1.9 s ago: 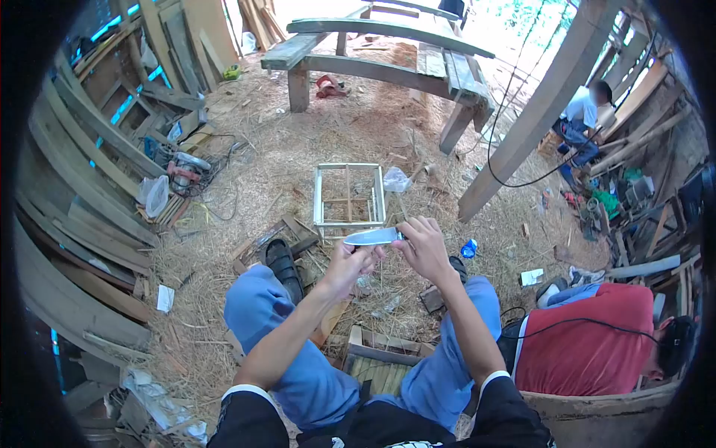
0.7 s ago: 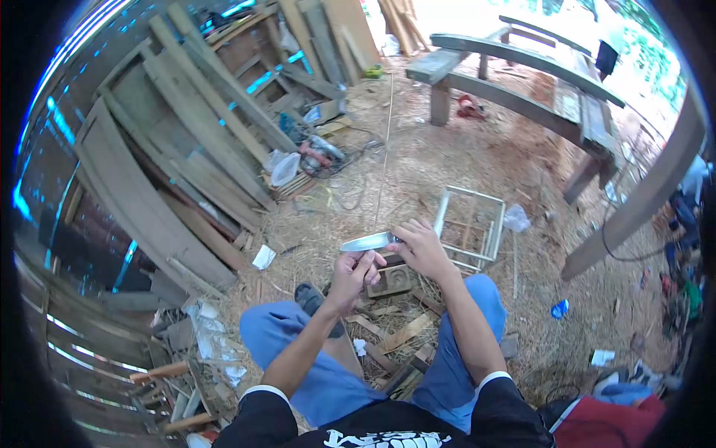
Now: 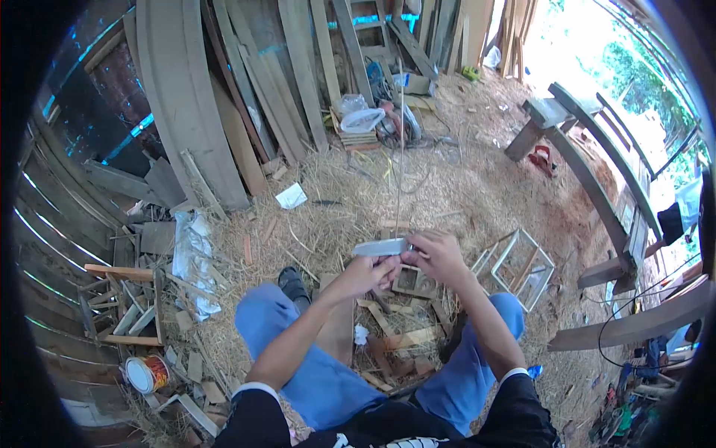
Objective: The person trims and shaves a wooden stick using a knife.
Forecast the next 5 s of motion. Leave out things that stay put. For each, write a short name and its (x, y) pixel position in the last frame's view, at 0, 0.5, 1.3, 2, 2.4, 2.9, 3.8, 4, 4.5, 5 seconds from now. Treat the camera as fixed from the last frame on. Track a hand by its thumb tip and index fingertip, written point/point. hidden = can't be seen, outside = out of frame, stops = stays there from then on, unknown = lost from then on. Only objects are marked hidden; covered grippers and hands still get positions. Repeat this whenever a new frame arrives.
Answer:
knife with steel blade and dark handle: (392, 246) (404, 253) (441, 218) (425, 236) (430, 242) (443, 251) (438, 243) (424, 254) (436, 242) (435, 244)
long thin wooden stick: (401, 162) (424, 181) (432, 183) (433, 195) (453, 206) (457, 235) (432, 266) (422, 259) (431, 265) (434, 253)
left hand: (399, 259)/(403, 263) (407, 269)/(413, 276) (426, 254)/(429, 252) (404, 246)/(411, 249) (420, 259)/(425, 263) (412, 273)/(415, 280) (421, 256)/(425, 258) (421, 258)/(423, 262) stops
right hand: (404, 258)/(411, 242) (417, 266)/(426, 248) (450, 232)/(460, 228) (436, 248)/(441, 250) (439, 256)/(447, 247) (445, 267)/(452, 262) (432, 262)/(431, 269) (437, 265)/(439, 256) (431, 261)/(432, 267) (440, 257)/(447, 242)

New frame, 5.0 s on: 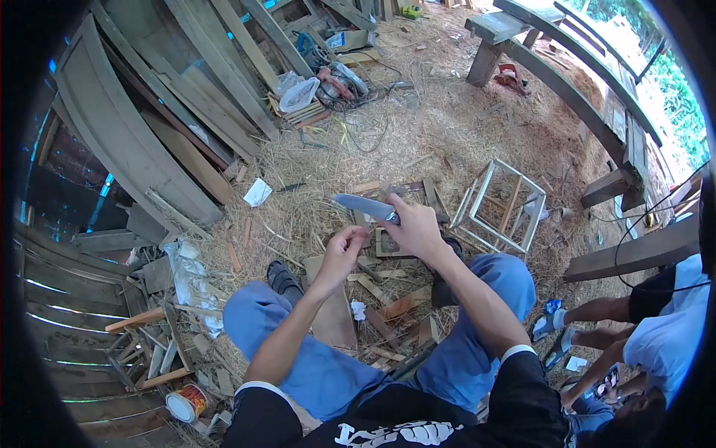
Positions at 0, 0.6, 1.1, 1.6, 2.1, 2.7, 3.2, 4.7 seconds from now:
knife with steel blade and dark handle: (375, 208) (397, 188) (398, 182) (401, 181) (368, 213) (359, 235) (346, 231) (372, 205)
long thin wooden stick: (377, 220) (378, 223) (378, 222) (372, 164) (375, 169) (381, 156) (380, 156) (382, 171)
left hand: (362, 234)/(369, 236) (368, 234)/(373, 238) (368, 232)/(369, 235) (357, 218)/(363, 218) (359, 222)/(365, 222) (358, 245)/(363, 252) (352, 235)/(358, 239) (366, 238)/(371, 243)
right hand: (384, 221)/(389, 203) (385, 203)/(391, 215) (386, 207)/(391, 219) (395, 204)/(409, 209) (379, 229)/(387, 222) (375, 245)/(385, 225) (365, 234)/(373, 224) (392, 212)/(398, 205)

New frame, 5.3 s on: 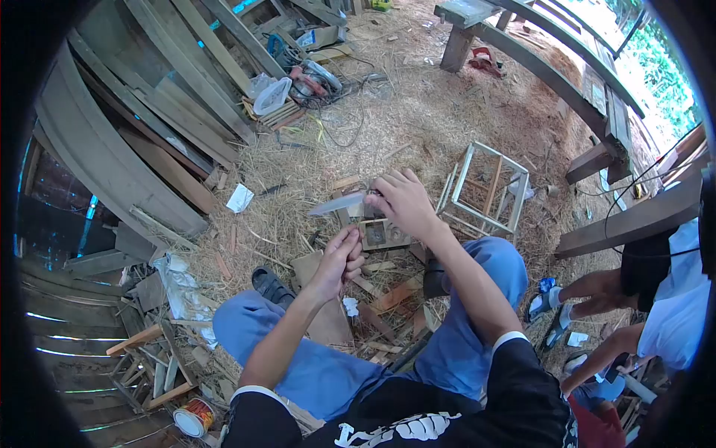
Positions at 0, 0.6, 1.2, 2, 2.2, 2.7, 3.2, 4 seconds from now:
knife with steel blade and dark handle: (349, 199) (366, 192) (355, 208) (356, 198) (358, 196) (350, 217) (362, 194) (348, 218)
long thin wooden stick: (365, 162) (357, 160) (362, 155) (369, 153) (372, 155) (375, 150) (371, 155) (371, 148)
right hand: (368, 201)/(378, 191) (380, 196)/(388, 188) (375, 211)/(380, 199) (376, 206)/(382, 196) (379, 201)/(386, 192) (372, 218)/(378, 210) (383, 197)/(388, 189) (369, 222)/(374, 215)

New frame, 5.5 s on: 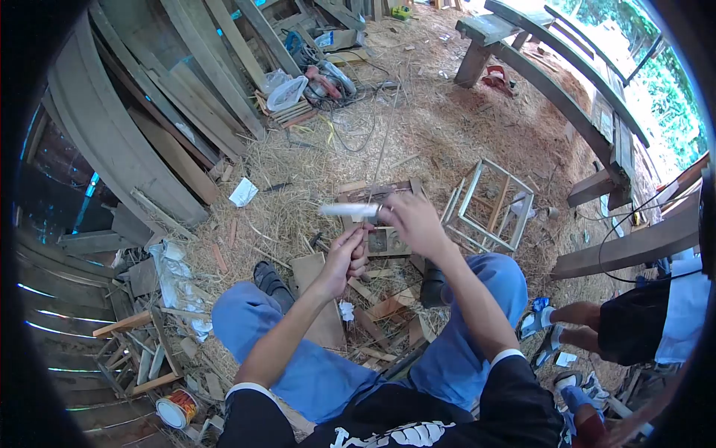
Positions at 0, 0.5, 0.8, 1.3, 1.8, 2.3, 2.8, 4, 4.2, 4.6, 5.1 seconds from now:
knife with steel blade and dark handle: (361, 209) (389, 185) (419, 168) (388, 189) (410, 173) (385, 195) (406, 175) (417, 168) (422, 192) (412, 200) (379, 214)
long thin wooden stick: (379, 160) (387, 207) (429, 167) (395, 161) (399, 161) (396, 156) (398, 165) (411, 183) (417, 190) (397, 210) (368, 223)
left hand: (360, 231)/(371, 228) (374, 240)/(384, 235) (372, 244)/(380, 233) (358, 241)/(365, 228) (359, 243)/(367, 229) (358, 239)/(367, 223) (362, 245)/(373, 231) (361, 246)/(370, 235) (353, 251)/(364, 246) (355, 249)/(356, 237) (360, 231)/(359, 225)
right hand: (385, 209)/(390, 202) (390, 204)/(396, 212) (410, 187)/(412, 199) (407, 201)/(415, 208) (418, 182)/(428, 195) (404, 198)/(415, 208) (414, 189)/(421, 200) (423, 188)/(431, 177) (426, 198)/(428, 183) (414, 211)/(419, 200) (376, 224)/(384, 213)

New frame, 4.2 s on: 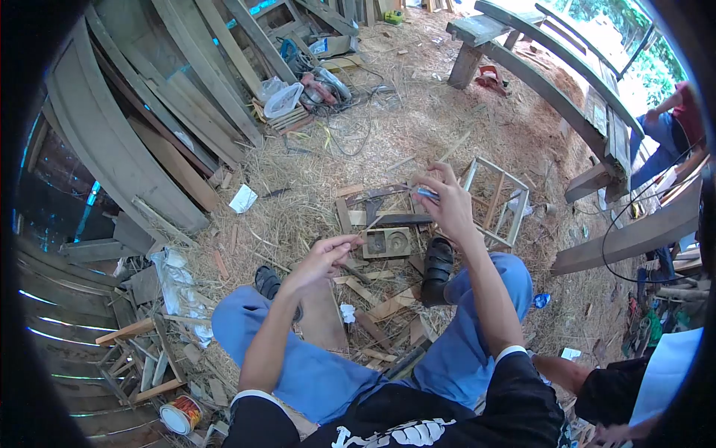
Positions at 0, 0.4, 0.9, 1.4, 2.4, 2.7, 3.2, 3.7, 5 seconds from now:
knife with steel blade and dark handle: (415, 189) (406, 198) (374, 212) (365, 219) (371, 217) (370, 218) (368, 217) (370, 221) (380, 216)
long thin wooden stick: (409, 187) (391, 207) (363, 221) (350, 230) (358, 225) (357, 225) (355, 222) (357, 221) (369, 235)
left hand: (350, 249)/(361, 245) (351, 247)/(353, 235) (356, 229)/(355, 224) (350, 232)/(349, 231) (354, 227)/(353, 224) (357, 226)/(352, 224) (354, 223)/(350, 220) (357, 220)/(353, 219) (359, 240)/(358, 235)
right hand: (419, 195)/(421, 180) (408, 208)/(413, 197) (371, 222)/(379, 211) (364, 228)/(373, 222) (367, 222)/(380, 218) (371, 222)/(379, 219) (371, 221)/(377, 216) (373, 222)/(378, 217) (378, 234)/(392, 236)

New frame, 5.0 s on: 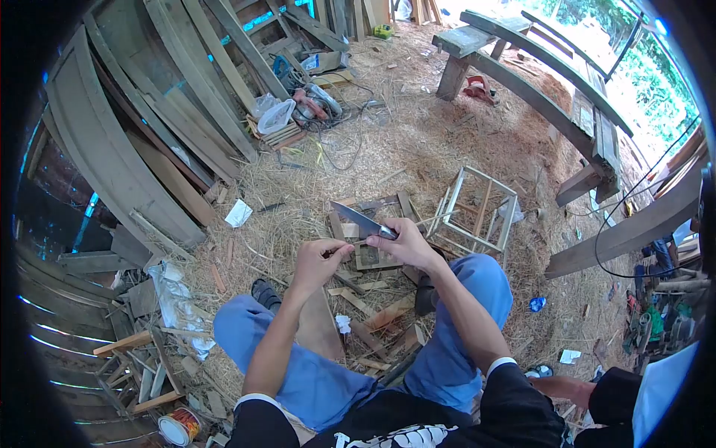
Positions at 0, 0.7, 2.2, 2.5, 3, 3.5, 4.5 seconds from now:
knife with steel blade and dark handle: (368, 224) (396, 186) (364, 212) (362, 216) (384, 202) (396, 196) (351, 243)
long thin wooden stick: (358, 243) (369, 221) (360, 238) (345, 252) (373, 242) (378, 232) (353, 259)
left hand: (349, 248)/(349, 243) (354, 227)/(361, 223) (359, 241)/(364, 231) (350, 233)/(357, 225) (364, 245)/(370, 234) (368, 251)/(375, 248) (351, 251)/(353, 233)
right hand: (367, 241)/(380, 243) (384, 205)/(387, 212) (369, 221)/(374, 216) (361, 231)/(370, 228) (376, 220)/(382, 226) (390, 210)/(393, 222) (365, 249)/(361, 240)

